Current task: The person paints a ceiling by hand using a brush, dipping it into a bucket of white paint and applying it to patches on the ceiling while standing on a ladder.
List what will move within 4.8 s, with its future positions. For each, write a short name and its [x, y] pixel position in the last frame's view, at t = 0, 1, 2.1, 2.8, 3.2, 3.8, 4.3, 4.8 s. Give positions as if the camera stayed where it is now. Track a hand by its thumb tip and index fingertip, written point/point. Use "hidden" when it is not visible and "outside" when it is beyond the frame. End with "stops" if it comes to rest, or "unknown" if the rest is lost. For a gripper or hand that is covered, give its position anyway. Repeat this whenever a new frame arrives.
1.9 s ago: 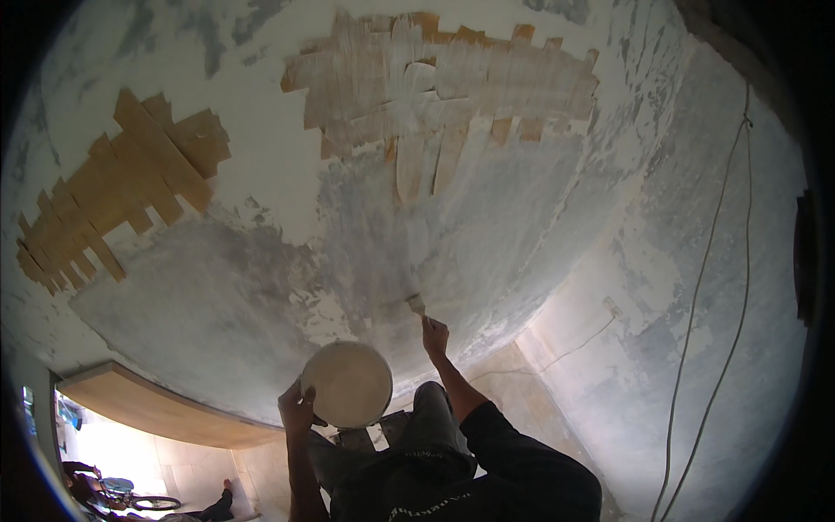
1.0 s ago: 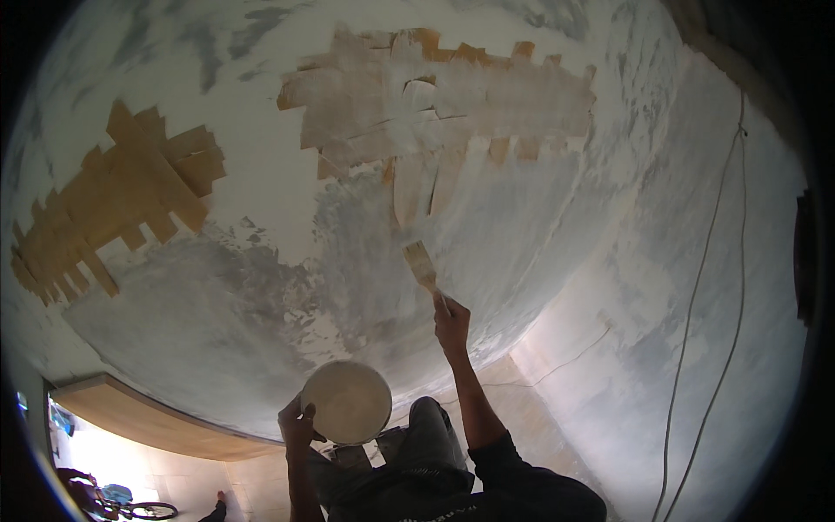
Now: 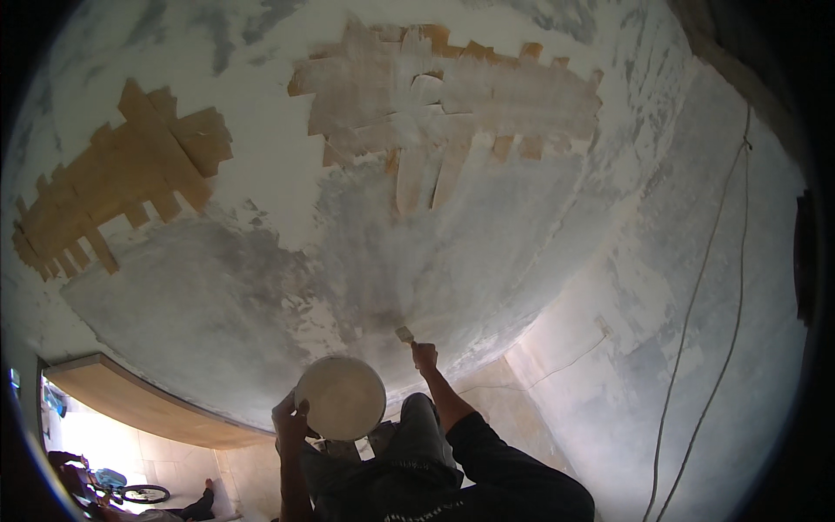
paintbrush: [408, 339] [414, 281] [418, 272] [417, 309] [449, 244] [427, 332] [452, 249] [422, 306]
right hand: [400, 341]/[405, 354] [419, 295]/[414, 308] [426, 289]/[424, 308] [424, 312]/[424, 326] [457, 262]/[451, 282] [426, 332]/[427, 346] [457, 263]/[454, 278] [426, 315]/[419, 321]

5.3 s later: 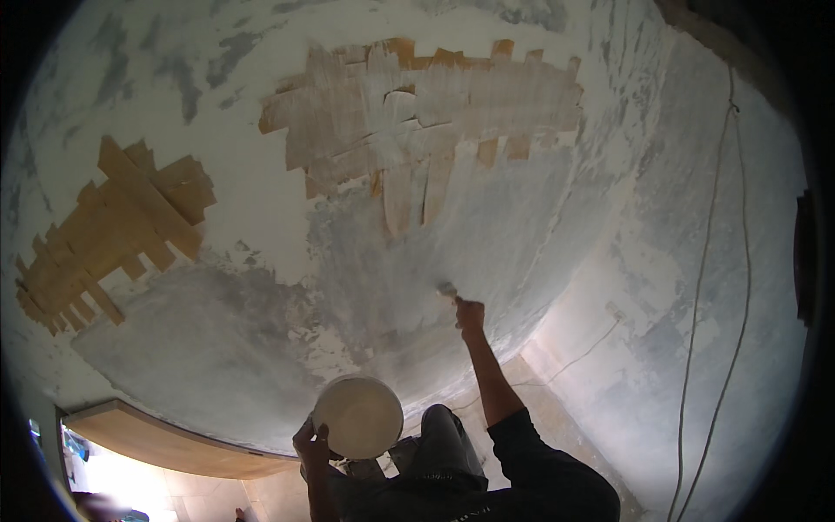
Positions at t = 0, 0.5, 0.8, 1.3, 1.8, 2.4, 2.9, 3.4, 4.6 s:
white paint bucket: [357, 416] [367, 407] [364, 412] [366, 415] [376, 409] [371, 408] [376, 406] [347, 422] [361, 432]
paintbrush: [451, 295] [471, 247] [456, 304] [467, 289] [458, 315] [470, 289] [460, 304] [413, 384] [373, 423]
left hand: [326, 424]/[319, 415] [332, 416]/[324, 403] [331, 420]/[323, 405] [332, 419]/[323, 407] [344, 412]/[334, 400] [345, 408]/[334, 398] [349, 406]/[335, 396] [320, 428]/[308, 419] [339, 438]/[336, 436]
right hand: [455, 299]/[452, 306] [479, 263]/[468, 270] [462, 313]/[456, 321] [469, 294]/[468, 303] [459, 326]/[460, 336] [477, 293]/[479, 308] [468, 316]/[469, 325] [432, 392]/[427, 395] [376, 429]/[382, 427]

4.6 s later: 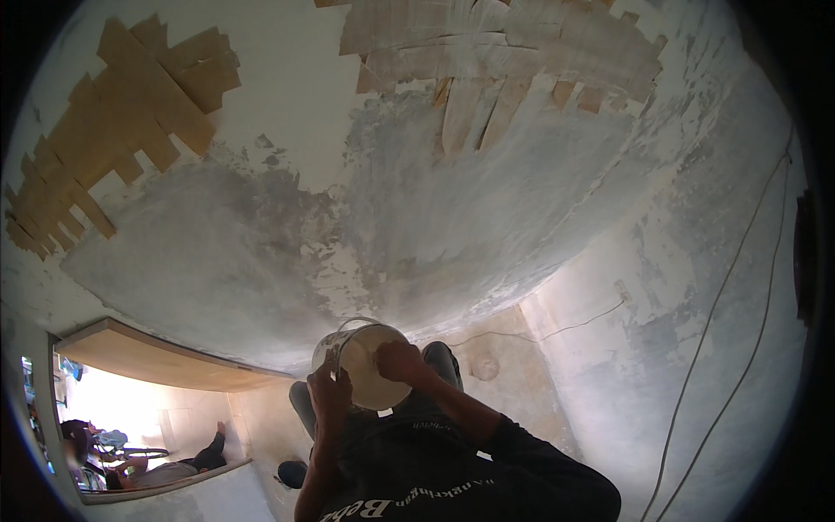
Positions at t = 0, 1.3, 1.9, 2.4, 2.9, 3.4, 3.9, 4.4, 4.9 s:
paintbrush: [377, 355] [364, 358] [367, 356] [357, 360] [372, 358] stops

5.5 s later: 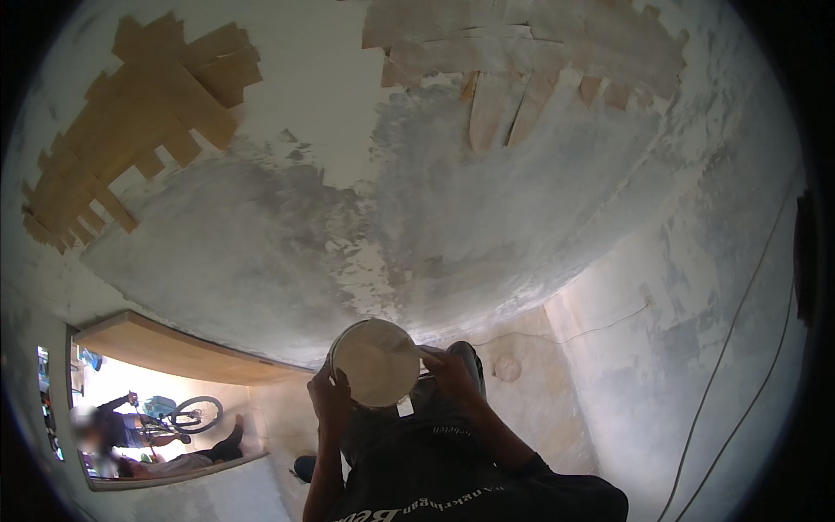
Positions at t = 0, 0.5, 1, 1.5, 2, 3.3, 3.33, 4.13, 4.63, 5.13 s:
paintbrush: [406, 348] [435, 295] [436, 270] [437, 287] [440, 278] [426, 297] [427, 295] [415, 270] [416, 306] [417, 255]
right hand: [420, 361]/[416, 350] [438, 308]/[434, 317] [441, 292]/[441, 289] [440, 298]/[437, 301] [447, 286]/[445, 294] [430, 304]/[431, 314] [430, 302]/[431, 312] [422, 288]/[423, 284] [418, 307]/[420, 318] [429, 278]/[427, 275]

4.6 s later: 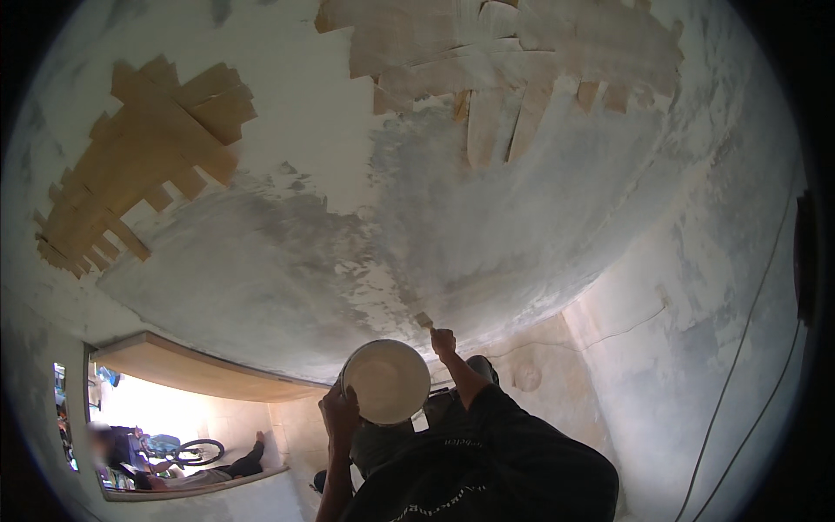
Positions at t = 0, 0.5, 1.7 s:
white paint bucket: [386, 382] [384, 384] [368, 387]
paintbrush: [427, 324] [423, 275] [414, 274]
right hand: [429, 325]/[431, 335] [435, 297]/[433, 294] [427, 298]/[425, 295]

